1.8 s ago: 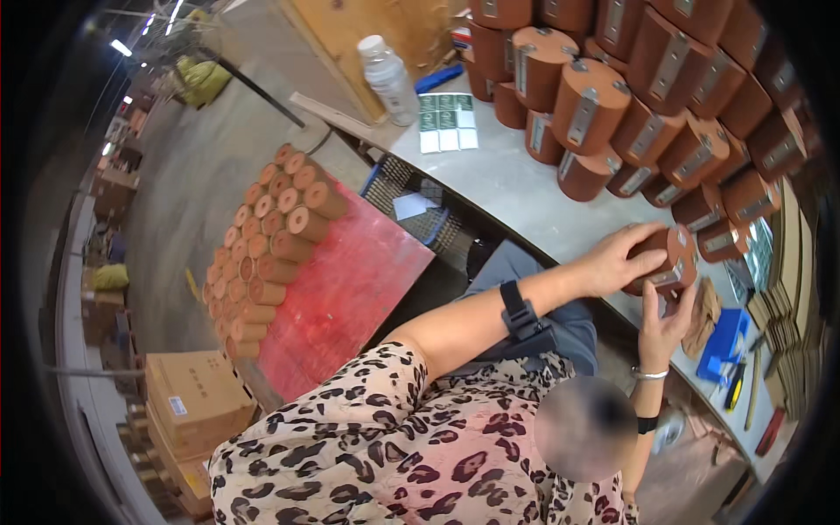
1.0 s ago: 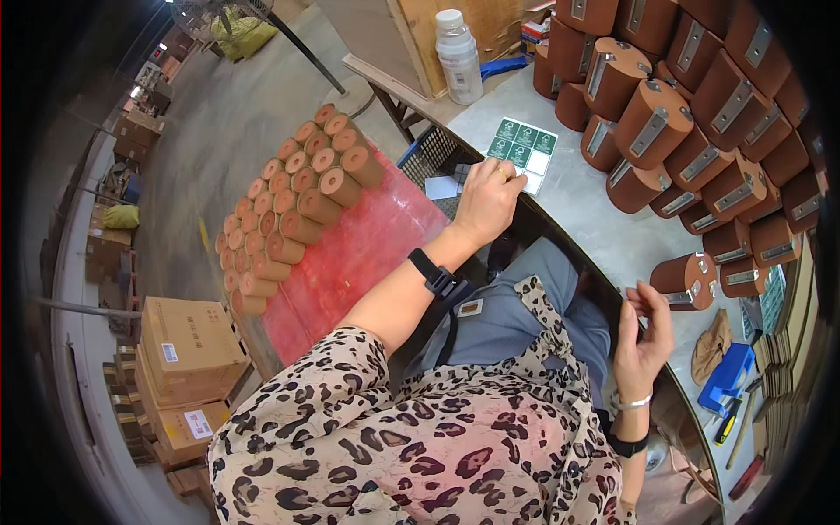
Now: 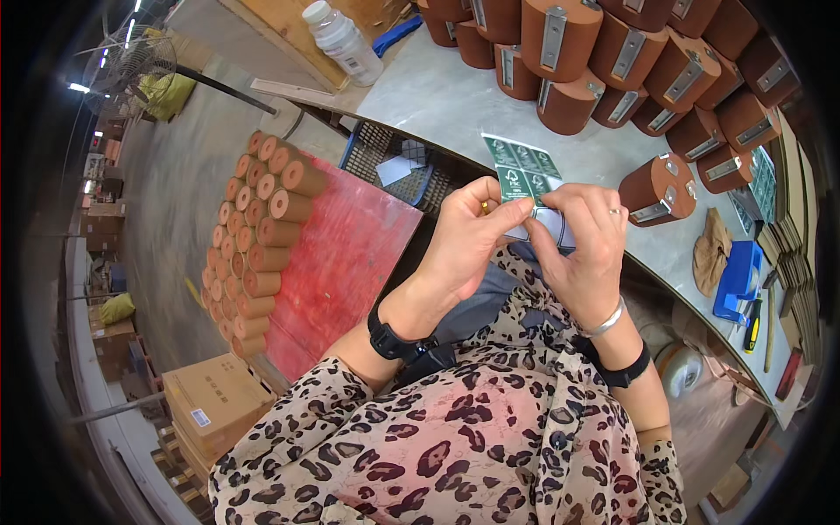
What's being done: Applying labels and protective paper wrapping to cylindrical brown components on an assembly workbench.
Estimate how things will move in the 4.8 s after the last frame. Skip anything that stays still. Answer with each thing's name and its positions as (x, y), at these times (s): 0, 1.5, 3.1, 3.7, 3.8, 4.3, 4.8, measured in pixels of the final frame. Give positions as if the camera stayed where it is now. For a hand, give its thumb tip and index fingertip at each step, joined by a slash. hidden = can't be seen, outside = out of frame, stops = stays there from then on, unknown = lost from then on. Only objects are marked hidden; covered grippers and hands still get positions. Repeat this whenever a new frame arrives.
brown cylinder with metal brackets: (658, 190) (658, 190) (658, 190) (660, 180) (655, 178) (648, 221) (647, 223)
sheet of green labels: (528, 184) (414, 82) (411, 72) stops
single green label: (537, 197) (584, 173) (720, 246) (730, 282) (733, 278) (717, 265) (695, 244)
left hand: (524, 199)/(522, 197) (411, 110)/(394, 81) (627, 252)/(630, 236) (653, 144)/(644, 141) (641, 147)/(642, 148) (652, 218)/(651, 196) (641, 184)/(648, 196)
right hand: (542, 224)/(555, 202) (611, 202)/(612, 201) (648, 248)/(652, 255) (695, 275)/(691, 280) (695, 273)/(692, 278) (693, 261)/(688, 267) (664, 234)/(662, 246)

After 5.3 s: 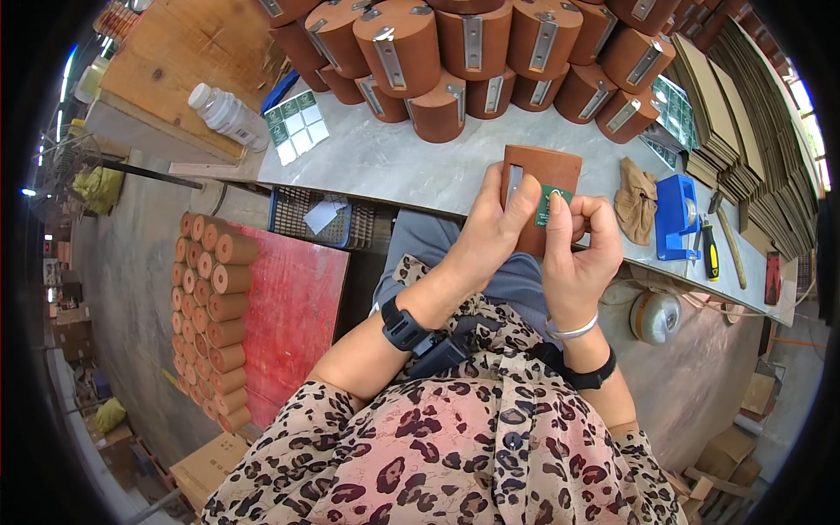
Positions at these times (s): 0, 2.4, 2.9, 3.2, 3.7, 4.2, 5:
brown cylinder with metal brackets: (539, 199) (573, 200) (550, 211) (511, 179) (552, 191) (552, 191) (550, 182)
single green label: (553, 206) (576, 204) (555, 195) (530, 198) hidden hidden hidden
tan cardboard wrapping strip: hidden hidden (562, 235) (537, 218) (539, 237) (541, 239) (552, 194)
left hand: (531, 176)/(535, 172) (550, 220)/(571, 171) (542, 199)/(564, 207) (525, 211)/(507, 150) (545, 226)/(547, 155) (548, 226)/(547, 158) (540, 166)/(550, 166)
right hand: (552, 202)/(562, 212) (682, 240)/(725, 236) (589, 302)/(586, 267) (576, 286)/(568, 255) (571, 294)/(568, 264) (575, 293)/(570, 263) (573, 196)/(585, 183)

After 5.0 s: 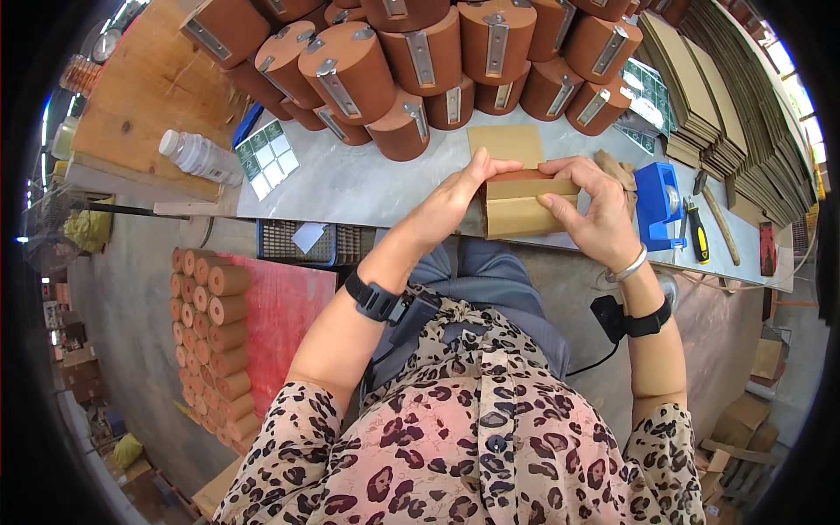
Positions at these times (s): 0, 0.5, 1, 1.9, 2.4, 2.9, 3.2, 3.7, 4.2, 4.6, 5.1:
brown cylinder with metal brackets: (522, 186) (526, 196) (524, 216) (525, 170) (520, 202) (529, 182) (522, 186) (534, 209) (573, 205) (646, 209) (665, 180)
tan cardboard wrapping strip: (525, 199) (523, 196) (521, 217) (528, 172) (523, 205) (522, 210) (516, 215) (537, 215) (573, 205) (646, 209) (665, 180)
left hand: (509, 174)/(521, 170) (521, 185)/(524, 177) (508, 189)/(515, 194) (466, 200)/(460, 185) (515, 208)/(513, 187) (542, 228)/(512, 151) (526, 225)/(499, 155) (517, 221)/(550, 198) (576, 244)/(571, 172) (661, 227)/(653, 192) (676, 193)/(667, 173)
right hand: (547, 199)/(558, 185) (539, 177)/(547, 163) (563, 189)/(552, 172) (502, 179)/(517, 154) (517, 173)/(510, 180) (521, 211)/(541, 150) (497, 224)/(528, 159) (569, 207)/(546, 188) (576, 239)/(614, 187) (656, 248)/(682, 207) (664, 220)/(658, 225)

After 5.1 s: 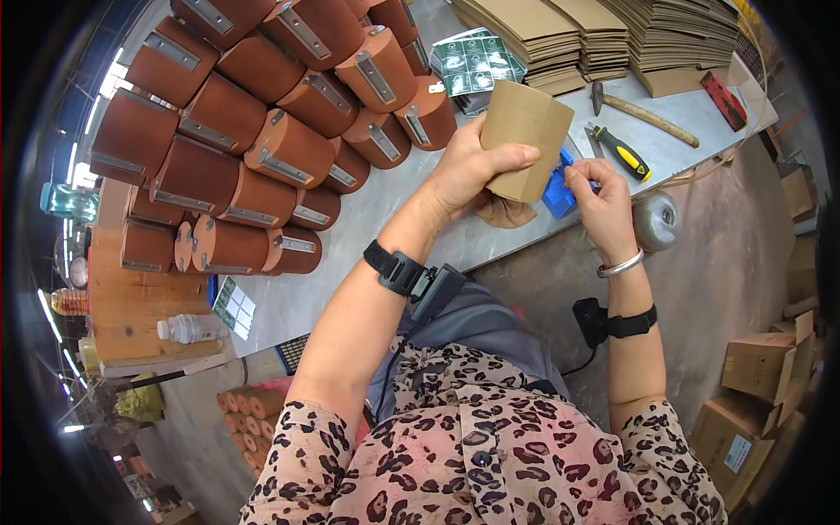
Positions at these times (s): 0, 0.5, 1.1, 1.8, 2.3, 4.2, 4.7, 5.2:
brown cylinder with metal brackets: (524, 140) (526, 140) (512, 195) (359, 344) (291, 397) (378, 522) outside hidden
tan cardboard wrapping strip: (524, 140) (526, 140) (514, 190) (369, 343) (292, 395) (381, 519) outside hidden
left hand: (533, 148)/(531, 126) (538, 149)/(531, 126) (544, 206)/(520, 147) (432, 292)/(469, 201) (312, 342)/(339, 306) (374, 504)/(383, 510) (377, 481)/(373, 484) (216, 288)/(167, 273)
right hand: (569, 169)/(569, 177) (590, 206)/(588, 222) (547, 199)/(558, 208) (453, 284)/(496, 181) (392, 303)/(365, 259) (354, 355)/(352, 341) (385, 249)/(373, 233) (497, 219)/(486, 183)

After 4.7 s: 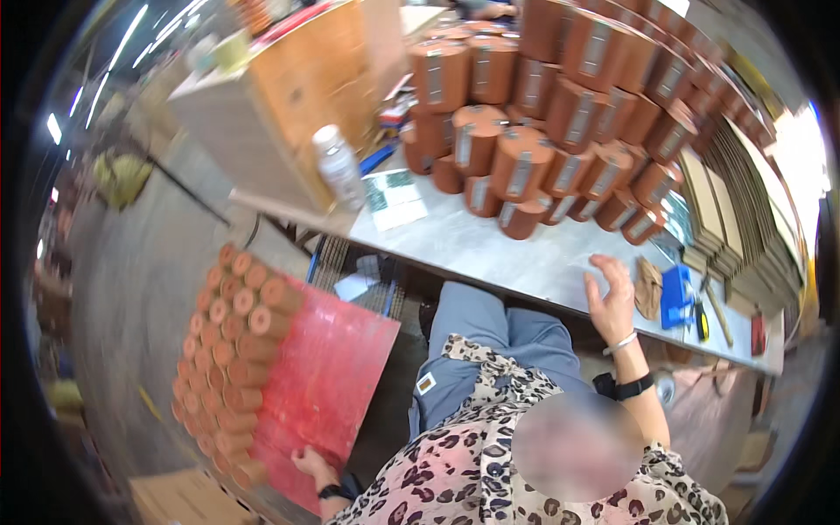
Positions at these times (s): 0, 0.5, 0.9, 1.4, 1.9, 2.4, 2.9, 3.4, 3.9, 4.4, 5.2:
brown cylinder with metal brackets: (596, 50) (596, 50) (599, 52) (634, 249) (584, 280) (591, 275) (601, 269) (606, 271) (605, 271) (607, 269) (613, 272)
crumpled tan cloth: (647, 287) (647, 287) (638, 300) (637, 302) (609, 257) (637, 292) (630, 286) (630, 297) (632, 309) (625, 310) (662, 277)
left hand: (306, 444)/(295, 442) (553, 192)/(533, 134) (624, 78)/(565, 24) (624, 283)/(626, 207) (590, 307)/(585, 249) (578, 308)/(582, 260) (586, 303)/(593, 264) (604, 299)/(607, 243) (604, 299)/(607, 243) (603, 296)/(606, 242) (606, 234)/(617, 256)
right hand: (591, 279)/(595, 264) (630, 316)/(642, 291) (634, 313)/(645, 285) (633, 308)/(641, 285) (613, 267)/(613, 255) (635, 295)/(623, 254) (626, 294)/(614, 246) (628, 304)/(627, 253) (627, 317)/(630, 259) (620, 321)/(617, 263) (657, 276)/(666, 268)

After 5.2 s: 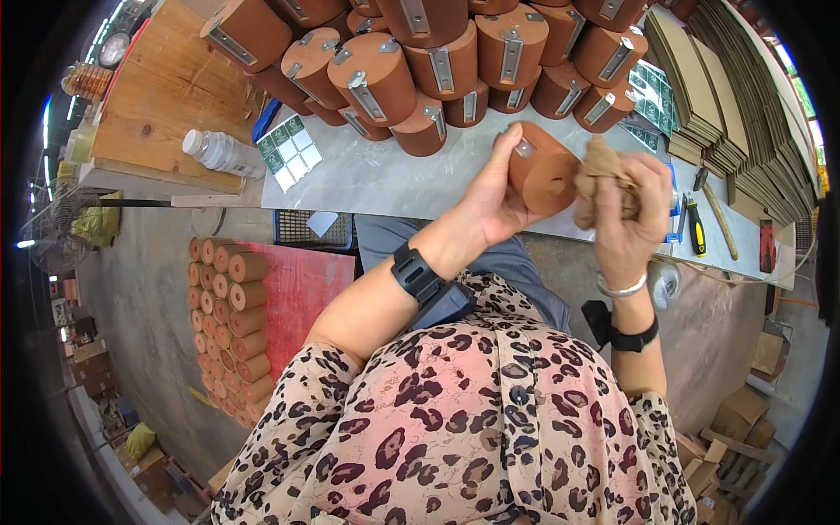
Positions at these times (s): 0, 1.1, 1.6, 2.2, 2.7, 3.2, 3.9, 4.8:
brown cylinder with metal brackets: (542, 169) (537, 203) (509, 161) (500, 184) (498, 189) (490, 187) (531, 168) (539, 171)
crumpled tan cloth: (604, 181) (569, 141) (522, 274) (580, 195) (582, 162) (584, 203) (586, 150) (589, 154)
left hand: (517, 124)/(551, 145) (527, 155)/(552, 173) (488, 129)/(524, 141) (469, 142)/(513, 157) (474, 151)/(510, 157) (448, 149)/(508, 161) (538, 207)/(524, 134) (304, 165)/(292, 174)
right hand: (598, 178)/(611, 166) (561, 129)/(572, 126) (522, 267)/(524, 259) (564, 202)/(573, 187) (567, 143)/(576, 139) (567, 188)/(574, 178) (589, 161)/(604, 138) (606, 212)/(606, 190)

